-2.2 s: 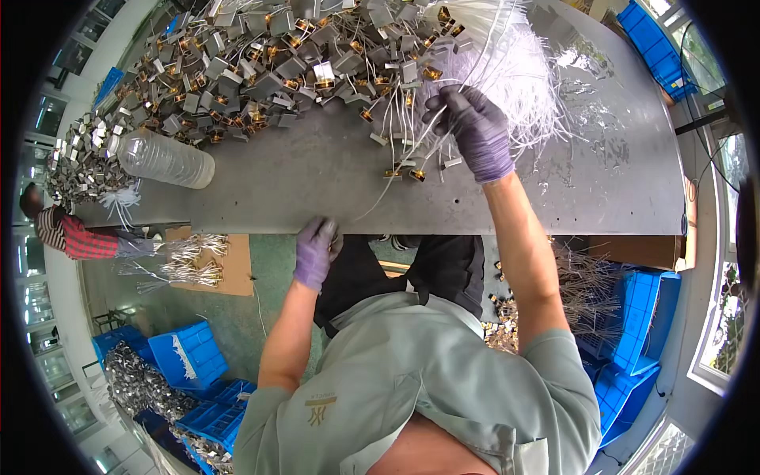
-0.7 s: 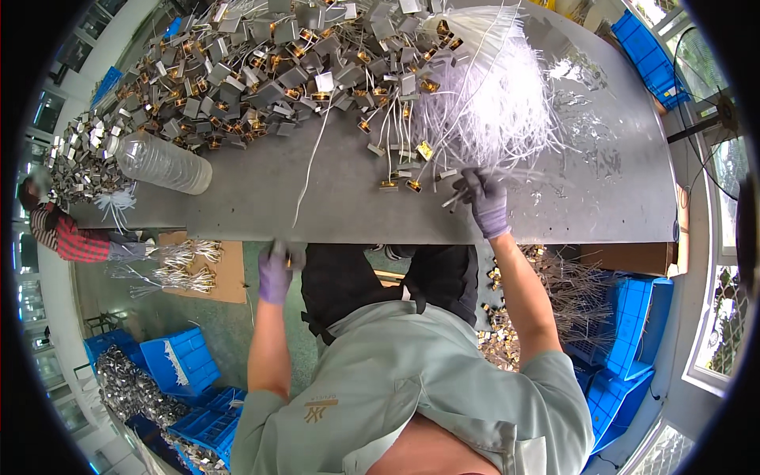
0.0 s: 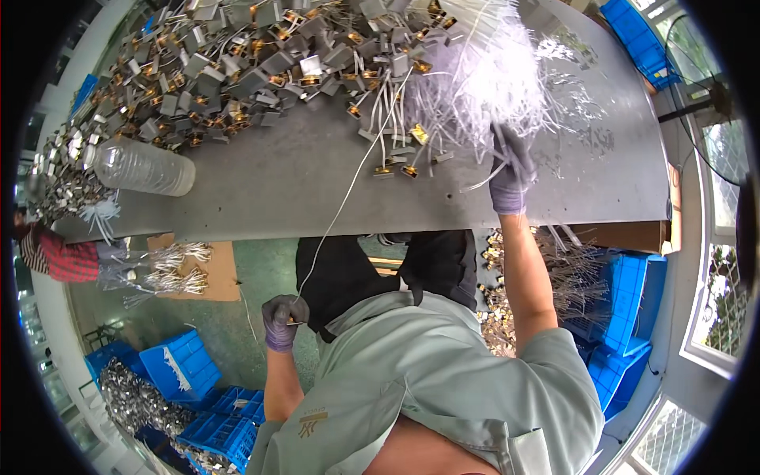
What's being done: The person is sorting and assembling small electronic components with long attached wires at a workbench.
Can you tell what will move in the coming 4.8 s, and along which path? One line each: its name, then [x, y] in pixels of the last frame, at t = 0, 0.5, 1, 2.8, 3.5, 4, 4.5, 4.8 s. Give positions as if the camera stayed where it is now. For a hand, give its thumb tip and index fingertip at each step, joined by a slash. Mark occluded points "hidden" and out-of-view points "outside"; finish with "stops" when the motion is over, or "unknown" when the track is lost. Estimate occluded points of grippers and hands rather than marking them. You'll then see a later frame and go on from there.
bunch of wired metal components: [501, 160] [511, 148] [430, 177] [507, 110] [397, 178] [414, 156] [428, 136] [451, 113]
metal component with long wire: [293, 318] [319, 291] [394, 196] [316, 281] [363, 224] [396, 188] [410, 167] hidden
left hand: [284, 308]/[298, 314] [315, 284]/[321, 279] [408, 196]/[401, 197] [316, 263]/[318, 277] [340, 179]/[363, 179] [379, 133]/[403, 152] [394, 112]/[405, 122] [412, 89]/[382, 60]
right hand: [497, 146]/[495, 131] [517, 136]/[510, 130] [427, 170]/[412, 164] [517, 98]/[501, 94] [386, 177]/[389, 188] [399, 158]/[403, 170] [416, 134]/[419, 144] [441, 111]/[442, 117]

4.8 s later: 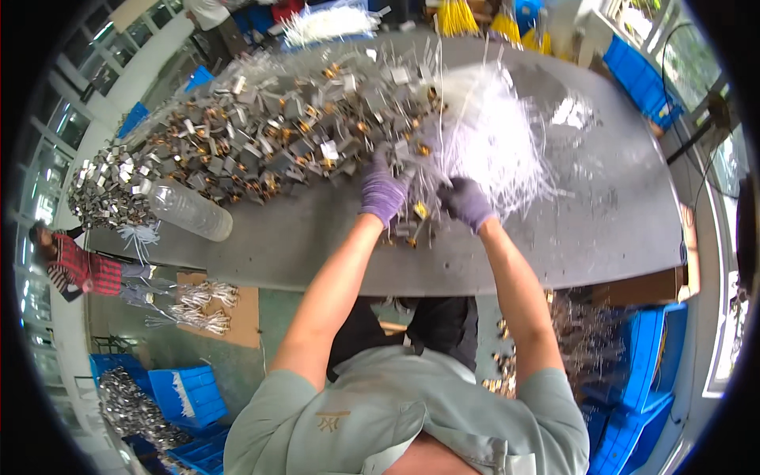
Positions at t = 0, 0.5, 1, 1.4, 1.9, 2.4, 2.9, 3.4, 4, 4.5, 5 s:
bunch of wired metal components: [446, 190] [445, 187] [407, 198] [396, 190] [419, 164] [434, 193] [432, 257] [410, 249] [447, 195] [480, 208] [370, 221]
metal component with long wire: hidden [392, 187] [353, 297] [302, 358] [285, 352] [303, 331] [311, 327] [321, 310] [408, 230] hidden hidden
metal component with long wire: hidden hidden hidden hidden hidden hidden hidden hidden hidden [401, 169] [309, 337]
left hand: [412, 170]/[387, 145] [398, 180]/[394, 183] [355, 290]/[353, 287] [310, 351]/[308, 354] [292, 345]/[289, 347] [305, 323]/[304, 325] [321, 320]/[315, 321] [331, 304]/[326, 305] [399, 217]/[388, 200] [409, 175]/[398, 169] [307, 322]/[311, 329]
right hand: [437, 189]/[440, 194] [447, 172]/[443, 178] [400, 190]/[398, 189] [390, 176]/[385, 172] [418, 158]/[410, 155] [435, 186]/[426, 187] [427, 255]/[431, 254] [406, 241]/[402, 245] [437, 185]/[435, 193] [494, 197]/[477, 203] [368, 222]/[363, 217]

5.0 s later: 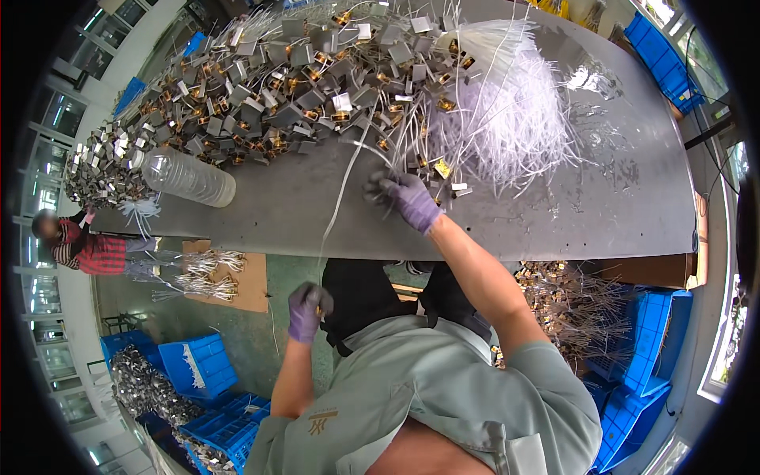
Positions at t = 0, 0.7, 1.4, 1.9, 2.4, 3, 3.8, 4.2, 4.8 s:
bunch of wired metal components: [385, 180] [435, 133] [413, 183] [393, 213] [434, 170] [503, 217] [406, 152] [431, 149] [407, 201]
metal component with long wire: [319, 308] [303, 322] [316, 307] [353, 260] [407, 210] hidden hidden hidden hidden
metal component with long wire: hidden hidden hidden hidden hidden [363, 145] [300, 337] [297, 329] [335, 298]
left hand: [318, 291]/[322, 298] [307, 312]/[304, 324] [321, 297]/[317, 312] [351, 234]/[356, 246] [408, 175]/[403, 166] [369, 148]/[360, 143] [298, 322]/[301, 336] [291, 313]/[298, 318] [336, 286]/[341, 276]
right hand: [383, 181]/[377, 176] [440, 115]/[428, 113] [410, 164]/[399, 164] [385, 213]/[382, 212] [432, 164]/[433, 166] [498, 213]/[496, 214] [408, 141]/[402, 140] [444, 130]/[435, 128] [413, 185]/[410, 186]

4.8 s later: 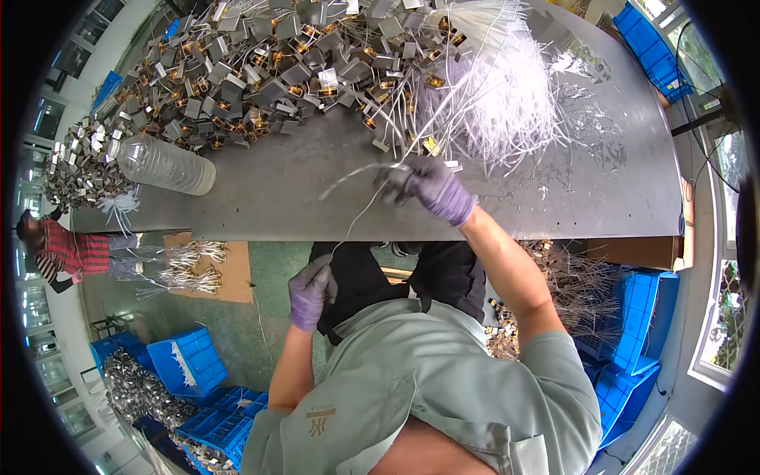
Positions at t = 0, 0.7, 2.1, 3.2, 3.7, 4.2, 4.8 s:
bunch of wired metal components: [399, 178] [410, 147] [349, 136] [384, 159] [478, 128] [498, 189] [400, 150]
metal component with long wire: [324, 283] [371, 194] hidden hidden hidden hidden hidden
metal component with long wire: hidden hidden [299, 322] [327, 261] hidden hidden hidden
metal component with long wire: hidden hidden hidden hidden hidden [392, 134] [312, 305]
left hand: [325, 271]/[330, 259] [366, 156]/[374, 154] [294, 304]/[297, 316] [312, 234]/[327, 251] [430, 99]/[410, 67] [400, 138]/[388, 128] [312, 296]/[312, 299]
right hand: [407, 160]/[402, 162] [396, 146]/[400, 158] [349, 117]/[342, 117] [377, 165]/[384, 173] [490, 112]/[475, 116] [496, 183]/[489, 188] [409, 142]/[399, 138]

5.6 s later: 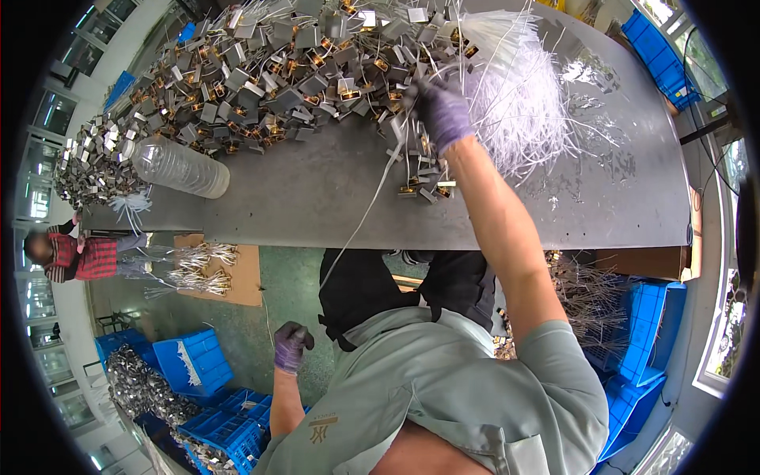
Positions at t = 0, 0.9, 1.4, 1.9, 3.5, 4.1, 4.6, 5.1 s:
bunch of wired metal components: [422, 95] [453, 138] [463, 141] [454, 160] [576, 177] [551, 172] [570, 191] [456, 232]
metal component with long wire: [302, 340] [306, 332] [304, 326] [325, 308] hidden hidden hidden hidden
metal component with long wire: hidden hidden hidden hidden [414, 102] [349, 189] [287, 309] [403, 232]
left hand: [304, 329]/[305, 336] [303, 323]/[305, 326] [302, 317]/[304, 320] [327, 292]/[326, 298] [428, 113]/[429, 106] [354, 171]/[357, 162] [282, 293]/[286, 298] [422, 237]/[418, 212]
right hand: [417, 81]/[413, 82] [455, 122]/[449, 126] [477, 124]/[466, 125] [438, 167]/[427, 170] [579, 167]/[575, 171] [549, 170]/[554, 171] [573, 180]/[566, 178] [457, 240]/[450, 242]

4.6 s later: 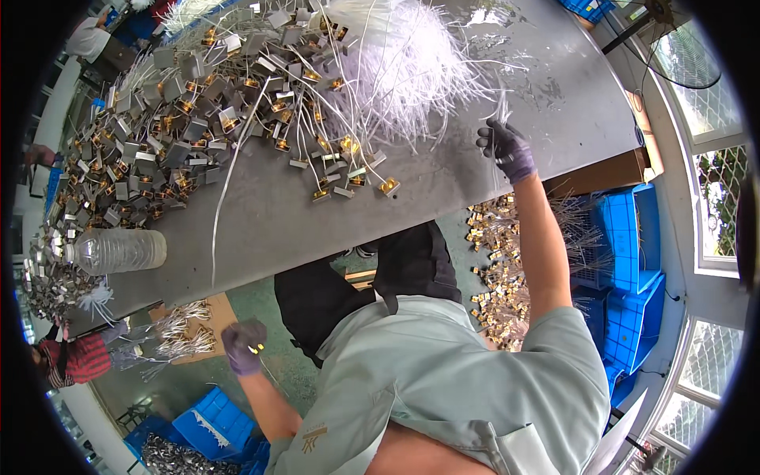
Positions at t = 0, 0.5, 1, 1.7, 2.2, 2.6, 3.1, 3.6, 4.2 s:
bunch of wired metal components: [493, 134] [377, 220] [376, 211] [341, 182] [432, 155] [451, 142] [432, 106] [470, 88] [456, 108]
metal component with long wire: [255, 348] [325, 239] [283, 197] [312, 233] [337, 209] [315, 302] [305, 327] [304, 328] [315, 319]
left hand: [243, 335]/[252, 338] [344, 237]/[333, 214] [298, 180]/[297, 180] [318, 198]/[319, 196] [340, 214]/[337, 211] [320, 291]/[318, 308] [309, 321]/[312, 330] [302, 335]/[306, 342] [318, 322]/[318, 328]
right hand: [493, 122]/[485, 123] [379, 228]/[376, 231] [391, 216]/[387, 206] [363, 169]/[356, 160] [433, 160]/[424, 150] [457, 133]/[453, 125] [432, 88]/[427, 90] [471, 87]/[470, 81] [468, 97]/[459, 93]

